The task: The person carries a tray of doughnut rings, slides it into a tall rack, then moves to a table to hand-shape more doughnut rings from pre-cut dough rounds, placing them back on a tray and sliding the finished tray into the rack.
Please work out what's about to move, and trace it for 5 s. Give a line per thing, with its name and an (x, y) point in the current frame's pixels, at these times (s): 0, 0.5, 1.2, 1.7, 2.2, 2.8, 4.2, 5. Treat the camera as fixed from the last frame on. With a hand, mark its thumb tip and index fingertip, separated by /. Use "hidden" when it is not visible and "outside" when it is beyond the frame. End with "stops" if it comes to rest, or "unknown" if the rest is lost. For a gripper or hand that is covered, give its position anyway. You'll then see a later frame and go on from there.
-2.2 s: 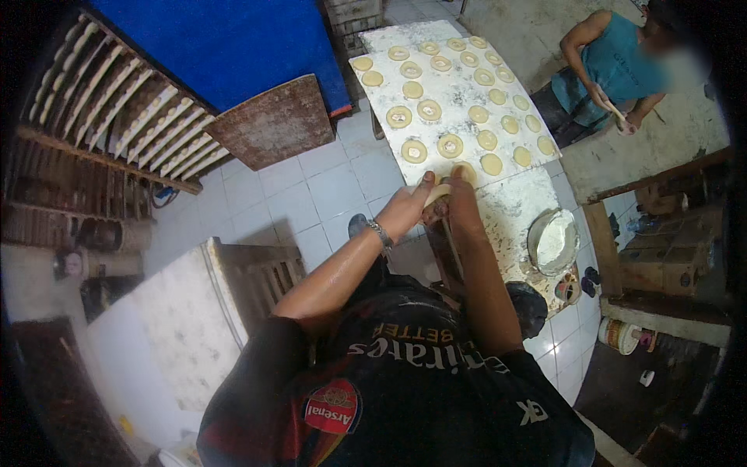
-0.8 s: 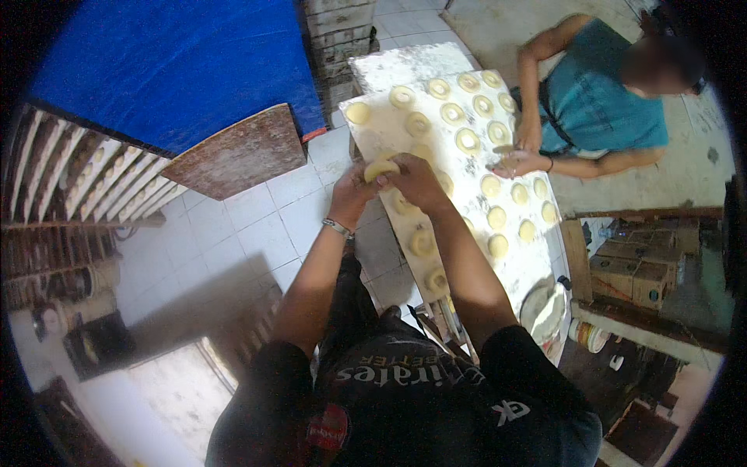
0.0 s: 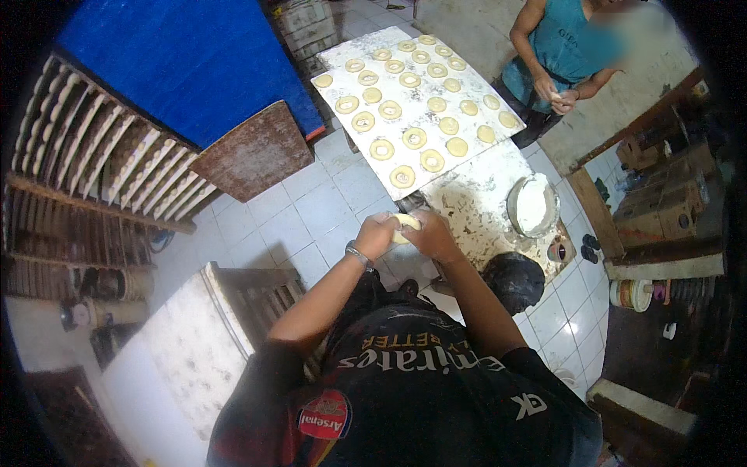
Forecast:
pale doughnut dough piece: (404, 228) (415, 222) (429, 213) (393, 120) (340, 88) stops
pale doughnut dough piece: (323, 81) (323, 81) (323, 81) (323, 81) (323, 81) (324, 80) (412, 213) (361, 143)
left hand: (395, 221)/(394, 225) (393, 190)/(412, 211) (416, 176)/(430, 204) (378, 118)/(387, 130) (335, 92)/(331, 97) (338, 93)/(329, 84) (383, 177)/(406, 204) (359, 127)/(366, 143)
right hand: (403, 230)/(405, 219) (416, 225)/(414, 221) (448, 173)/(418, 198) (398, 109)/(390, 123) (346, 84)/(349, 88) (346, 88)/(354, 87) (413, 211)/(410, 213) (356, 119)/(364, 139)

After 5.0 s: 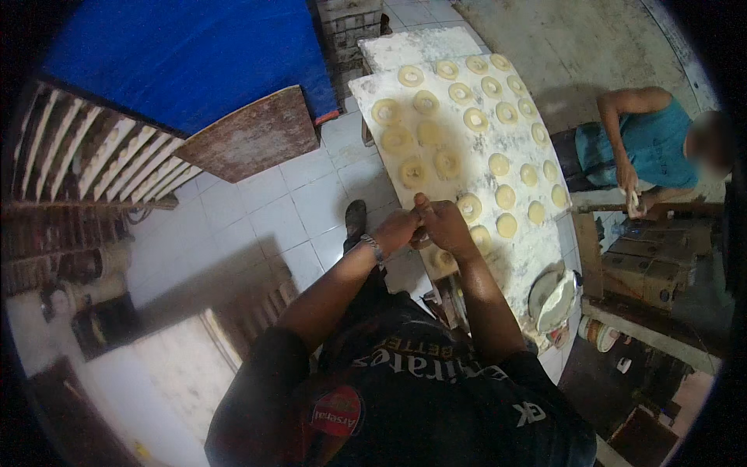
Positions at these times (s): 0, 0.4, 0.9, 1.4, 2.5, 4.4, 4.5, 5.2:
pale doughnut dough piece: (420, 231) (386, 103) (376, 93) stops
pale doughnut dough piece: (428, 133) (428, 133) (428, 133) (454, 194) (460, 341) (450, 131) stops
pale doughnut dough piece: (507, 225) (507, 225) (507, 225) (507, 225) (507, 225) (503, 230) (501, 230) (456, 259)
left hand: (422, 209)/(422, 223) (372, 94)/(372, 101) (373, 95)/(361, 84) (460, 186)/(457, 180) (475, 314)/(469, 322) (467, 288)/(464, 272) (469, 282)/(466, 264) (454, 254)/(451, 245)
right hand: (422, 200)/(421, 219) (400, 94)/(394, 95) (447, 134)/(451, 130) (456, 202)/(464, 184) (495, 332)/(466, 332) (501, 236)/(509, 233) (498, 239)/(504, 236) (453, 263)/(455, 259)

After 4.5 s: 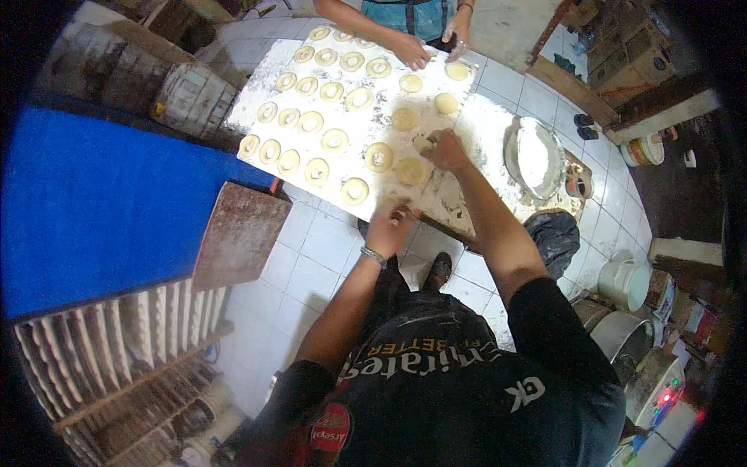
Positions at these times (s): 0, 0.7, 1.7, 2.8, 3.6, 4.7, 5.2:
pale doughnut dough piece: (424, 144) (390, 203) (443, 234) (435, 129) hidden (437, 130) (437, 130)
pale doughnut dough piece: (405, 119) (405, 119) (405, 119) (402, 122) (448, 245) (447, 223) (410, 150)
left hand: (414, 212)/(404, 200) (380, 203)/(377, 197) (424, 198)/(449, 217) (401, 119)/(393, 111) (442, 242)/(440, 227) (428, 188)/(450, 206) (386, 138)/(400, 143)
right hand: (424, 154)/(431, 146) (389, 209)/(392, 204) (462, 197)/(446, 237) (445, 132)/(454, 129) (450, 245)/(448, 229) (459, 192)/(454, 224) (422, 150)/(421, 154)

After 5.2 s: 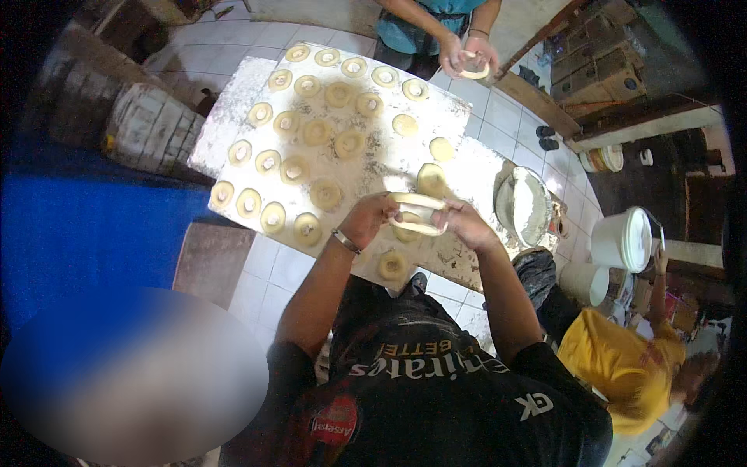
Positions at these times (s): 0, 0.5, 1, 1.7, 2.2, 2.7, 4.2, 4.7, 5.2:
pale doughnut dough piece: (417, 214) (382, 157) (391, 173) stops
pale doughnut dough piece: (441, 148) (441, 148) (453, 200) (491, 299) (468, 281) (449, 200) (479, 263) (458, 195) (431, 148)
left hand: (393, 203)/(405, 206) (377, 178)/(370, 165) (449, 210)/(440, 200) (481, 268)/(488, 273) (461, 248)/(459, 252) (427, 194)/(428, 198) (471, 259)/(471, 252) (440, 187)/(439, 184) (388, 178)/(381, 179)
right hand: (429, 215)/(425, 215) (446, 166)/(447, 161) (453, 207)/(451, 199) (489, 298)/(490, 287) (481, 270)/(471, 281) (463, 204)/(457, 206) (475, 259)/(468, 256) (474, 187)/(469, 185) (460, 191)/(460, 193)

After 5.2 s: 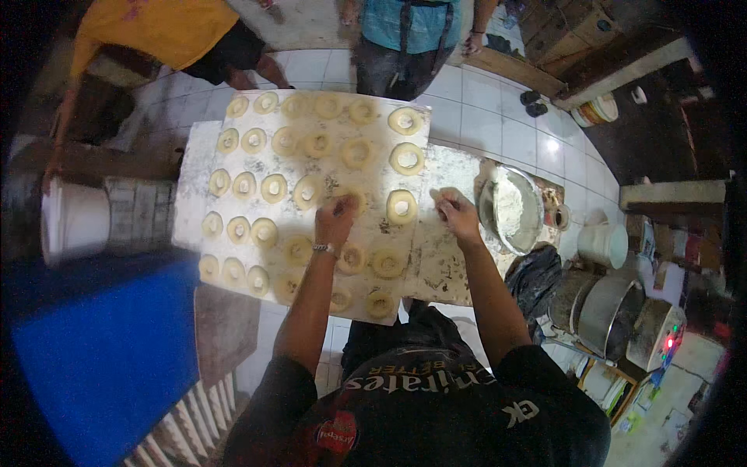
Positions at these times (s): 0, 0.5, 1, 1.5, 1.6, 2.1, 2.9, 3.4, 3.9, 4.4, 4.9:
left hand: (353, 203)/(348, 204) (203, 262)/(203, 264) (210, 250)/(211, 252) (216, 294)/(223, 292) (216, 311)/(222, 306) (251, 346)/(255, 341) (305, 410)/(297, 398) (321, 411)/(314, 403) (300, 409)/(293, 403) (287, 396)/(285, 391) (276, 389)/(277, 383)
right hand: (435, 199)/(436, 201) (420, 258)/(417, 258) (408, 244)/(403, 253) (451, 262)/(455, 269) (453, 265)/(455, 267) (454, 246)/(443, 242) (383, 223)/(375, 221) (363, 213)/(361, 214) (377, 230)/(374, 231) (387, 233)/(387, 232) (384, 236)/(381, 233)

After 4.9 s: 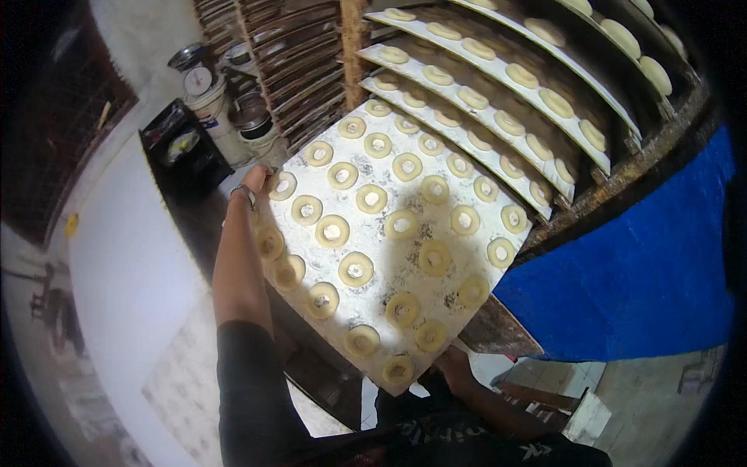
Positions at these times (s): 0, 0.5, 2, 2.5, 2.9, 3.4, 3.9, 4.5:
floured white doughnut tray: (383, 239) (383, 239) (338, 226) (353, 217) (351, 211) stops
left hand: (253, 167)/(259, 173) (235, 171)/(240, 177) (249, 162)/(258, 166) (236, 168)/(240, 172) (241, 153)/(247, 164) (253, 184)/(254, 191) (233, 190)/(230, 194) (218, 231)/(214, 237)
right hand: (427, 351)/(424, 349) (417, 355)/(416, 338) (416, 282)/(412, 278) (400, 251)/(392, 248) (402, 254)/(397, 250) (309, 198)/(325, 225) (336, 252)/(332, 247) (340, 282)/(332, 275)

